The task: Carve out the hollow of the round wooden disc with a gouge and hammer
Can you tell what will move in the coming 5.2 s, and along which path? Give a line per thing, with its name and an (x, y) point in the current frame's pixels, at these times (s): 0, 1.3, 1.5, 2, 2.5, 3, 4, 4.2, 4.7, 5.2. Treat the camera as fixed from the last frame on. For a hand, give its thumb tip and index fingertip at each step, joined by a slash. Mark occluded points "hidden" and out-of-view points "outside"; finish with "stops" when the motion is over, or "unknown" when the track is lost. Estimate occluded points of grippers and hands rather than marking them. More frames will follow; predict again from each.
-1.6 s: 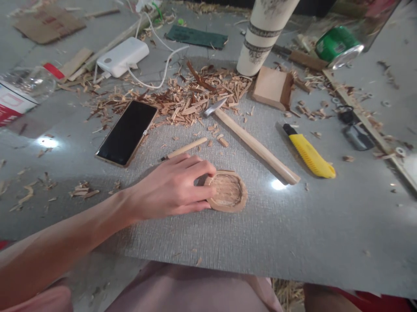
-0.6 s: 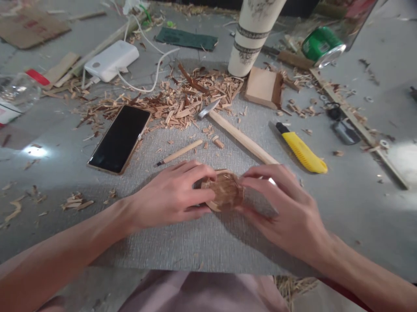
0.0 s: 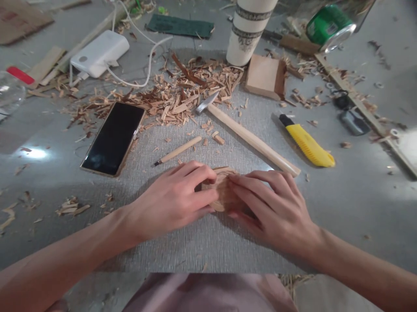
small wooden-handled gouge: (179, 151) (179, 151) (179, 151) (179, 151) (179, 151) (184, 150) (189, 156) (184, 167) (204, 172) (217, 160)
left hand: (212, 203)/(209, 200) (208, 228)/(223, 205) (208, 229)/(224, 205) (210, 230)/(226, 203) (197, 183)/(199, 178) (176, 157)/(182, 154) (183, 166)/(200, 166) (194, 176)/(199, 169) (216, 178)/(218, 187) (232, 166)/(227, 172)
right hand: (230, 206)/(231, 188) (236, 206)/(237, 199) (236, 205)/(237, 198) (239, 203)/(238, 197) (249, 196)/(245, 190) (265, 156)/(265, 148) (272, 157)/(268, 154) stops

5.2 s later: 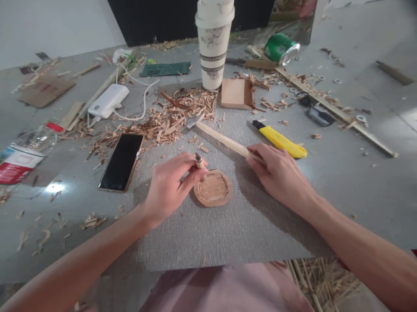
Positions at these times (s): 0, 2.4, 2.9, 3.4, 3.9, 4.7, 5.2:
small wooden-handled gouge: (201, 166) (202, 172) (204, 175) (202, 173) (167, 142) (183, 175) (197, 165)
wooden-handled hammer: (231, 144) (298, 181) (293, 184) (259, 148) (237, 124) (225, 135) (226, 136)
left hand: (206, 168)/(206, 173) (210, 175)/(204, 180) (212, 177)/(206, 181) (210, 174)/(205, 179) (176, 145)/(174, 156) (189, 166)/(195, 168) (216, 202)/(215, 169)
right hand: (249, 158)/(245, 156) (373, 242)/(353, 229) (361, 240)/(346, 230) unknown

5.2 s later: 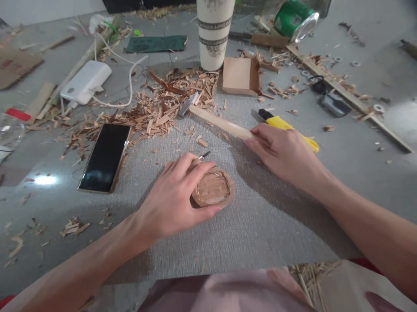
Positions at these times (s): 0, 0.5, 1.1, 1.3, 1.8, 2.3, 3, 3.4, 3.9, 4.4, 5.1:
small wooden-handled gouge: (194, 163) (195, 162) (192, 163) (186, 161) (185, 165) (185, 169) (187, 174) (189, 175) (191, 176) (189, 174) (166, 153)
left hand: (215, 205)/(215, 167) (213, 196)/(213, 170) (213, 195)/(215, 172) (207, 194)/(208, 172) (207, 195)/(201, 176) (204, 194)/(199, 185) (202, 190)/(192, 193) (202, 190)/(191, 193) (202, 191)/(193, 192) (205, 191)/(195, 190) (186, 167)/(184, 160)
right hand: (246, 140)/(251, 145) (247, 140)/(250, 143) (247, 140)/(250, 144) (246, 141)/(249, 145) (226, 191)/(218, 174) (224, 191)/(217, 181) (224, 178)/(222, 185) (228, 173)/(222, 181) (225, 174)/(222, 179) (228, 172)/(220, 174) (223, 178)/(221, 170)

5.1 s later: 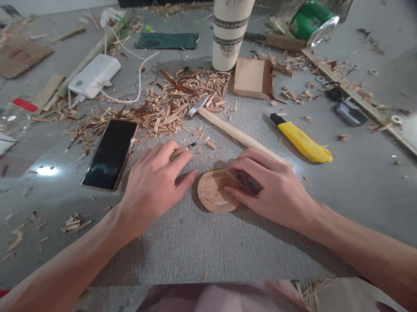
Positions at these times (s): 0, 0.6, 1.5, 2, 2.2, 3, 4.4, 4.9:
left hand: (193, 169)/(191, 161) (211, 170)/(208, 178) (209, 171)/(221, 169) (215, 183)/(226, 176) (212, 180)/(216, 183) (212, 183)/(216, 187) (211, 171)/(214, 177) (206, 176)/(209, 185)
right hand: (231, 183)/(230, 175) (230, 180)/(230, 180) (236, 182)/(227, 179) (231, 184)/(229, 191) (230, 183)/(227, 191) (240, 182)/(227, 180) (239, 176)/(236, 184) (236, 179)/(234, 188)

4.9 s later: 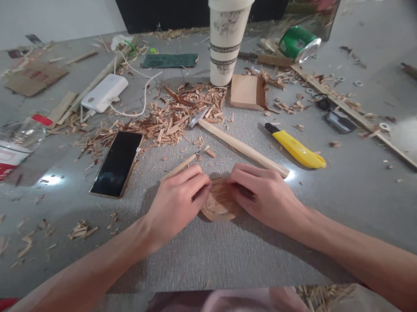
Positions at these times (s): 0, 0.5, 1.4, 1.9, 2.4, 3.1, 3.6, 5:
left hand: (207, 182)/(210, 191) (215, 201)/(203, 201) (208, 207)/(209, 196) (208, 208)/(211, 194) (210, 209)/(207, 197) (207, 206)/(204, 199) (204, 228)/(212, 194) (209, 259)/(222, 211)
right hand: (235, 185)/(233, 193) (232, 188)/(236, 198) (237, 201)/(231, 196) (234, 196)/(236, 198) (235, 202)/(229, 200) (227, 201)/(240, 201) (235, 201)/(237, 202) (229, 178)/(223, 182)

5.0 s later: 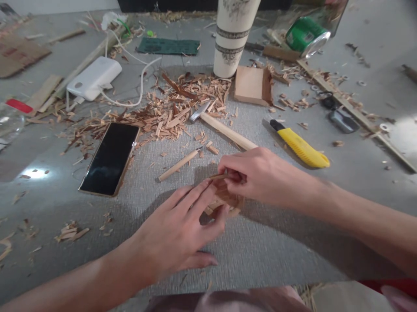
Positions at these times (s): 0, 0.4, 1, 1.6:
left hand: (211, 259)/(225, 210) (211, 260)/(224, 212) (212, 262)/(219, 211) (221, 255)/(215, 206)
right hand: (233, 177)/(227, 180) (231, 178)/(222, 177) (234, 216)/(238, 214) (232, 214)/(239, 212)

